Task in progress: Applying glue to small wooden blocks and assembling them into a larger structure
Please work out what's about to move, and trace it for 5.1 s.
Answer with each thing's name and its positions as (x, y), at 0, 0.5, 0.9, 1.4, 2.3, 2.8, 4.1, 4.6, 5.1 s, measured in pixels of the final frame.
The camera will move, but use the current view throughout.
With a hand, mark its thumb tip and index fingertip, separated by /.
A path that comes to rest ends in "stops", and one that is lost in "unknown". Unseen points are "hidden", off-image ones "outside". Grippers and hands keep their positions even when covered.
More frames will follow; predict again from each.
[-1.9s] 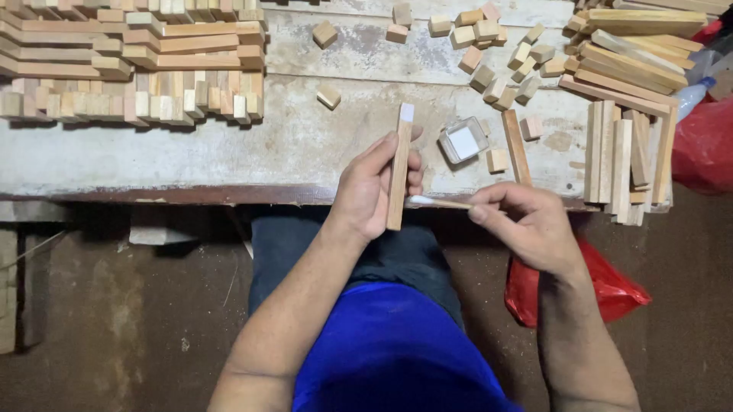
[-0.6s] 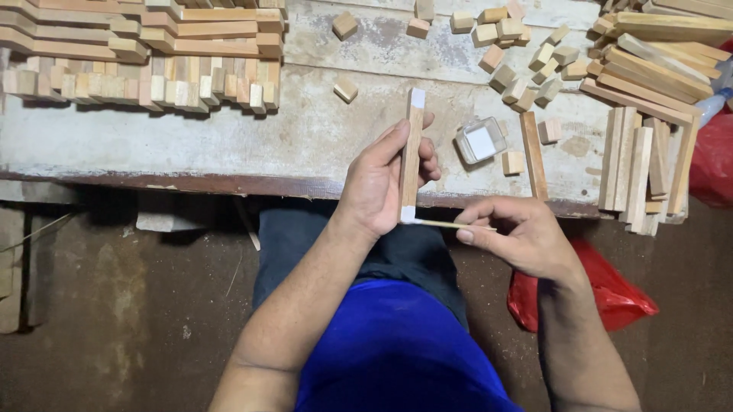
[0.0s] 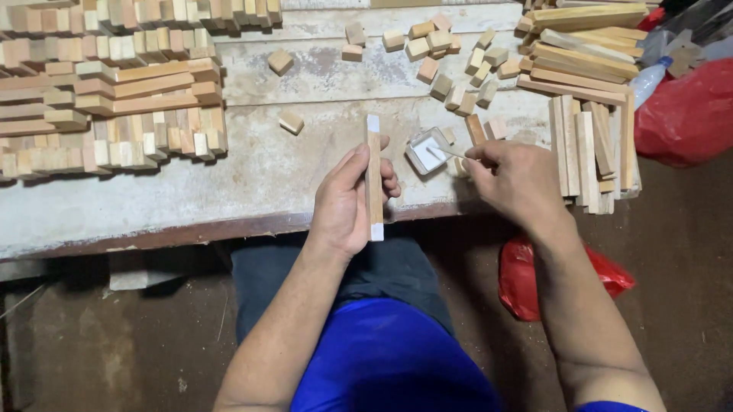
tan wooden stick: (374, 177) (386, 170) (377, 171) (383, 208) (379, 233) (379, 236) (379, 216) (388, 234) (389, 232)
thin glue applicator stick: (454, 156) (473, 160) stops
small peach wooden block: (427, 70) (427, 70) (433, 53) (424, 149) (425, 179) (422, 183) (385, 157) (411, 172) (414, 172)
left hand: (367, 150)/(386, 141) (376, 140)/(394, 134) (369, 132)/(388, 123) (393, 162)/(406, 157) (404, 184)/(422, 189) (400, 186)/(421, 195) (375, 173)/(401, 170) (397, 187)/(410, 198) (398, 185)/(409, 205)
right hand: (470, 165)/(470, 157) (429, 81)/(444, 59) (426, 67)/(441, 54) (422, 173)/(442, 128) (435, 184)/(407, 163) (432, 186)/(409, 169) (386, 155)/(385, 178) (411, 178)/(401, 184) (415, 185)/(393, 176)

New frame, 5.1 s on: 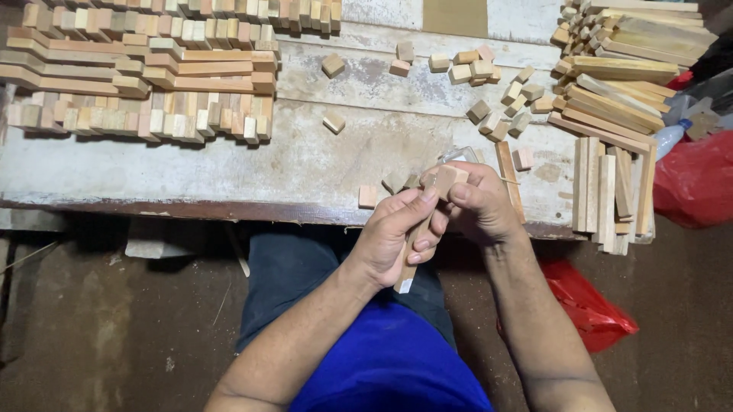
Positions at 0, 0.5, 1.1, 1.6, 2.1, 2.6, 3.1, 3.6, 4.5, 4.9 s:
tan wooden stick: (418, 232) (421, 191) (422, 189) (417, 233) (415, 233) (415, 226) (416, 229) (412, 227) stops
small peach wooden block: (450, 180) (446, 175) (445, 174) (451, 181) (447, 180) (430, 166) (430, 169) (426, 167) stops
left hand: (434, 189)/(441, 209) (434, 186)/(440, 182) (434, 189)/(442, 192) (436, 191)/(448, 202) (432, 185)/(441, 213) (414, 173)/(437, 184) (414, 178)/(440, 182) (413, 178)/(434, 179) (409, 173)/(426, 181) (407, 174)/(424, 180)
right hand: (449, 192)/(427, 182) (447, 178)/(450, 173) (446, 174)/(452, 174) (462, 181)/(429, 167) (459, 186)/(428, 174) (425, 162)/(422, 183) (429, 162)/(419, 179) (424, 170)/(414, 181) (419, 169)/(412, 181) (416, 168)/(409, 177)

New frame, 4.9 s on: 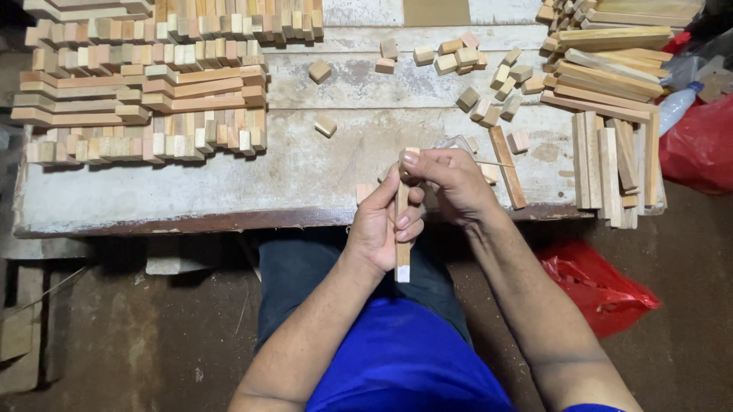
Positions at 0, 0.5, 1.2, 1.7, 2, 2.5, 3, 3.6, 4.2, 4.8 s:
tan wooden stick: (403, 217) (398, 207) (385, 188) (417, 217) (409, 242) (421, 229) (409, 222) (407, 234) (403, 243) (403, 246)
small peach wooden block: (410, 161) (401, 148) (356, 133) (384, 229) (381, 270) (391, 274) (393, 271) (401, 289) (394, 296) (392, 302)
small pink wooden block: (518, 141) (518, 141) (518, 141) (518, 141) (518, 141) (518, 141) (527, 134) (450, 184) (440, 198) (445, 203)
left hand: (397, 167)/(415, 171) (387, 162)/(415, 163) (355, 157)/(371, 142) (396, 162)/(431, 183) (435, 211)/(450, 220) (439, 240)/(452, 201) (424, 202)/(431, 187) (419, 189)/(430, 193) (428, 202)/(438, 210) (428, 205)/(443, 212)
right hand: (404, 160)/(400, 170) (418, 138)/(404, 151) (399, 195)/(399, 195) (434, 216)/(433, 210) (437, 222)/(436, 225) (463, 203)/(463, 173) (525, 150)/(540, 128) (440, 202)/(452, 158) (431, 219)/(437, 172) (448, 212)/(434, 194)

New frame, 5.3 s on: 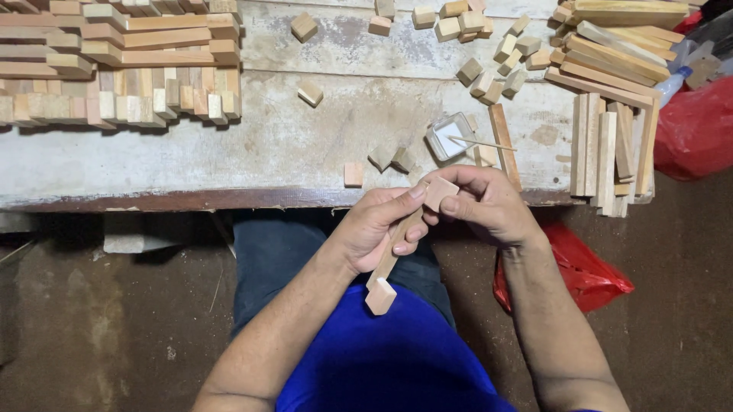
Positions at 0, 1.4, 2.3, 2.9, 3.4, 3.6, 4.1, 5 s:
tan wooden stick: (396, 237) (408, 229) (395, 221) (401, 220) (384, 221) (383, 222) (389, 223) (316, 134)
small peach wooden block: (380, 296) (391, 292) (384, 282) (391, 279) (376, 283) (374, 284) (382, 282) hidden
small pink wooden block: (441, 193) (435, 172) (419, 160) (421, 156) (403, 159) (404, 159) (407, 157) (279, 79)
left hand: (424, 189)/(440, 205) (420, 182)/(442, 190) (402, 175)/(425, 179) (410, 202)/(433, 193) (389, 164)/(406, 177) (390, 167)/(408, 176) (389, 175)/(419, 179) (293, 118)/(301, 94)
right hand: (438, 205)/(419, 184) (435, 172)/(425, 184) (415, 161)/(414, 174) (418, 161)/(419, 171) (398, 166)/(402, 180) (398, 166)/(402, 177) (398, 161)/(403, 173) (319, 157)/(335, 145)

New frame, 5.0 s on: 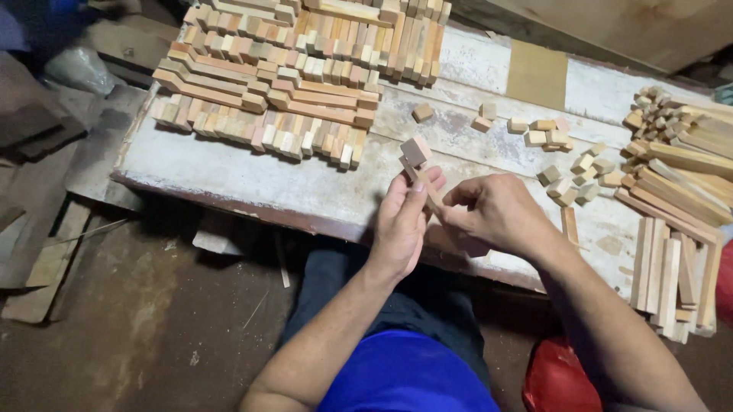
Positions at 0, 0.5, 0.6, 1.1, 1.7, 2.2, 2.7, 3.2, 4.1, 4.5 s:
tan wooden stick: (433, 197) (361, 13) (344, 10) (337, 22) stops
thin glue applicator stick: (558, 241) (558, 241) (558, 241) (558, 241) (558, 241) (558, 241) (558, 241) (558, 241) (558, 241) (544, 234)
small pink wooden block: (416, 151) (342, 5) (325, 6) (316, 18) (303, 10) stops
yellow wooden stick: (678, 197) (678, 197) (678, 197) (678, 197) (678, 197) (678, 197) (678, 197) (684, 186) (508, 261) (497, 260)
left hand: (425, 181)/(425, 165) (384, 128)/(391, 119) (381, 118)/(389, 112) (377, 110)/(385, 104) (426, 125)/(427, 117) (605, 234)/(601, 218) (611, 241)/(606, 227) (607, 240)/(603, 228) (513, 236)/(510, 233) (503, 240)/(500, 232)
right hand: (430, 215)/(441, 209) (376, 23)/(387, 23) (353, 20)/(379, 25) (351, 23)/(366, 24) (450, 89)/(450, 87) (677, 220)/(679, 214) (667, 199)/(679, 194) (678, 198)/(695, 197) (575, 252)/(579, 232) (561, 246)/(560, 247)

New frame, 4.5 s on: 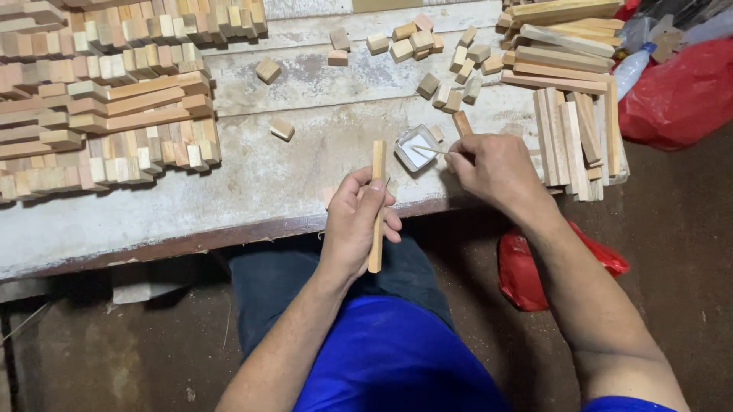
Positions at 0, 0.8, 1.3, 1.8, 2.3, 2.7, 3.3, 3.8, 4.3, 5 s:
thin glue applicator stick: (435, 151) (424, 171) (429, 162) (420, 212) (410, 229) (412, 229) (433, 139) stops
yellow wooden stick: (377, 206) (383, 203) (383, 208) (367, 180) (358, 174) (359, 174) (379, 144) (366, 134) (374, 171) (371, 171)
small cream wooden block: (421, 40) (421, 40) (421, 40) (421, 40) (421, 40) (421, 40) (421, 40) (429, 34) (417, 144) (426, 163)
left hand: (377, 182)/(381, 171) (405, 194)/(385, 183) (405, 195)/(386, 185) (361, 151)/(378, 147) (353, 145)/(370, 137) (354, 143)/(372, 137) (374, 119)/(387, 114) (370, 113)/(381, 107) (410, 156)/(405, 148) (394, 169)/(395, 145)
right hand: (452, 158)/(453, 159) (455, 179)/(453, 179) (465, 167)/(460, 170) (452, 208)/(447, 201) (445, 230)/(438, 222) (444, 231)/(438, 221) (450, 92)/(453, 77) (427, 66)/(432, 46) (421, 156)/(411, 144) (433, 164)/(432, 159)

